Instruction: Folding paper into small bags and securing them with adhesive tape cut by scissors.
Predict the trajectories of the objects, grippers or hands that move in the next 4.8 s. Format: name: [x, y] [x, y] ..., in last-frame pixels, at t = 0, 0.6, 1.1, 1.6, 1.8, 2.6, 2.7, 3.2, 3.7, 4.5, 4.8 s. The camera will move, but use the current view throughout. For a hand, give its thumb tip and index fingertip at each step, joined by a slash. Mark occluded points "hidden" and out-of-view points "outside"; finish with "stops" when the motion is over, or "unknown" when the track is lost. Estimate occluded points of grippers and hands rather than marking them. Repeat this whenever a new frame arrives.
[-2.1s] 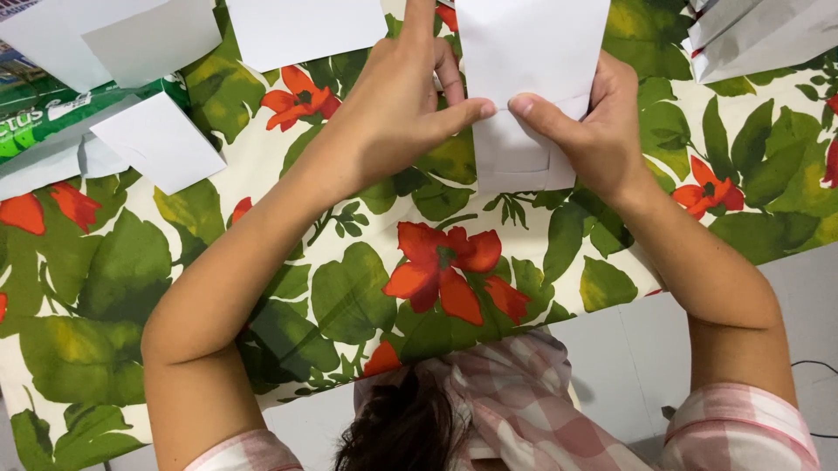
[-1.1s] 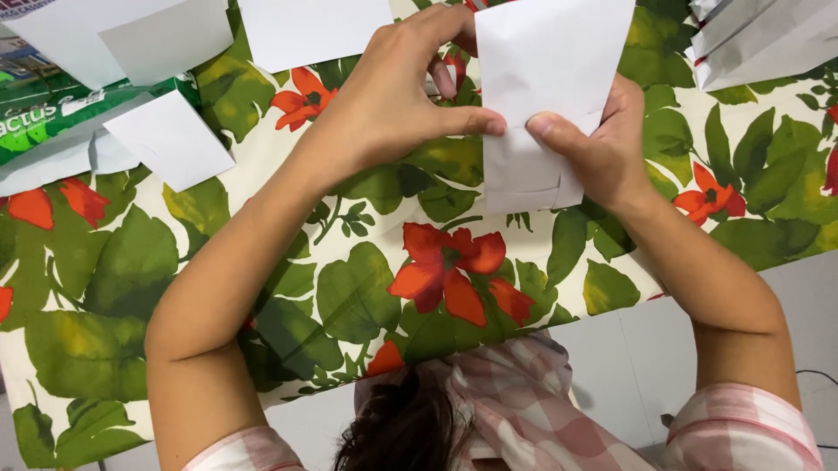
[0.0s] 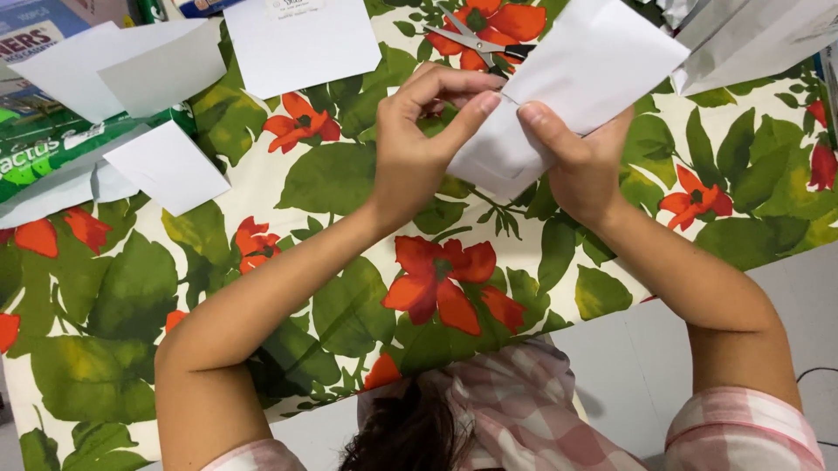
small folded white paper bag: [570, 89] [574, 94] [578, 85] [577, 92] [574, 94] [573, 111] [571, 110] [562, 112] [568, 100] [518, 81] [520, 87]
left hand: [490, 96]/[498, 88] [487, 97]/[491, 105] [481, 92]/[485, 100] [488, 98]/[493, 113] [487, 98]/[495, 108] [505, 107]/[482, 113] [505, 108]/[485, 103] [499, 102]/[500, 125] [470, 82]/[469, 63] [471, 82]/[471, 93] [474, 89]/[469, 105]
right hand: [530, 109]/[548, 81] [537, 115]/[582, 64] [546, 93]/[591, 59] [540, 102]/[580, 71] [539, 103]/[578, 71] [523, 125]/[564, 90] [522, 126]/[579, 90] [535, 121]/[597, 82] [541, 107]/[589, 71] [511, 90]/[517, 83] [514, 88]/[537, 107]

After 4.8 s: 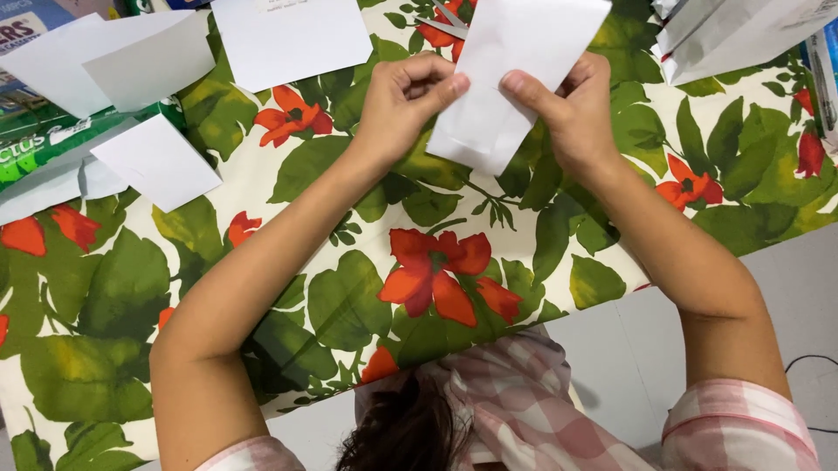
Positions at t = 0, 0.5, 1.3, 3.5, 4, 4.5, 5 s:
small folded white paper bag: [513, 76] [499, 67] [465, 127] [395, 170] stops
left hand: [467, 78]/[463, 95] [452, 62]/[456, 80] [406, 133]/[429, 123] [415, 244]/[374, 143] [418, 254]/[393, 195] [422, 254]/[398, 191] [424, 257]/[401, 190]
right hand: [507, 77]/[531, 97] [523, 58]/[528, 62] [476, 146]/[472, 113] outside [393, 174]/[398, 156] [443, 141]/[444, 133] [446, 129]/[447, 122]

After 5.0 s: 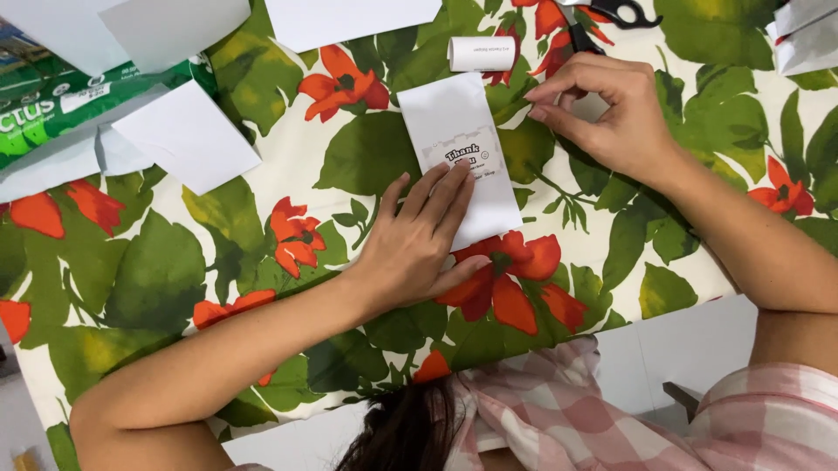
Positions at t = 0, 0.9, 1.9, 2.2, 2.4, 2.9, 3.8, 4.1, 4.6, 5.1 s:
small folded white paper bag: [460, 160] [477, 183] stops
black-handled scissors: [585, 10] [766, 11] [745, 26] [705, 43] [741, 54] [741, 54] [741, 54] [684, 35] [673, 32] outside
"Thank You" label: [462, 157] [474, 172] stops
left hand: [491, 257]/[471, 179] outside outside outside outside outside outside outside outside outside
right hand: [528, 109]/[532, 100] [707, 23]/outside [705, 70]/[714, 25] [701, 63]/[684, 29] outside outside outside [691, 64]/outside [703, 63]/[685, 42] [758, 88]/[781, 2]

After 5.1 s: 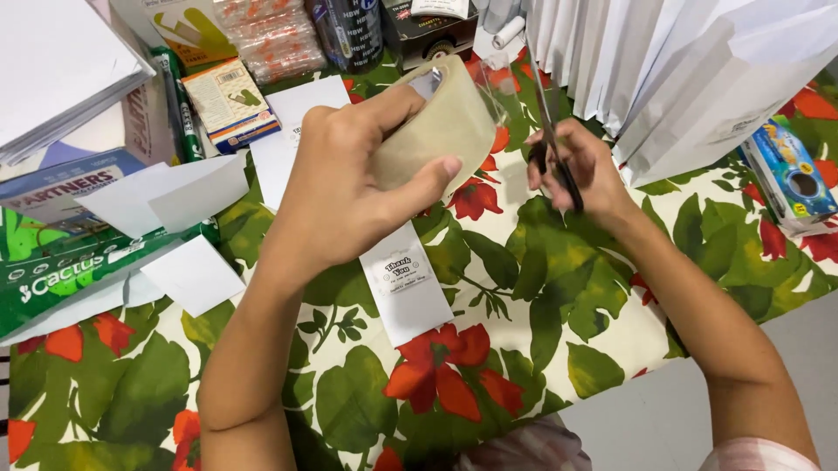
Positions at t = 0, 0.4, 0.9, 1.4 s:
black-handled scissors: [550, 137] [528, 167] [527, 162] [526, 159]
roll of clear tape: [429, 131] [446, 127] [456, 136] [456, 137]
left hand: [450, 161]/[397, 158] [459, 166]/[417, 153] [472, 175]/[434, 169] [470, 175]/[427, 170]
right hand: [540, 195]/[538, 151] [534, 247]/[510, 166] [521, 240]/[524, 177] [535, 206]/[526, 182]

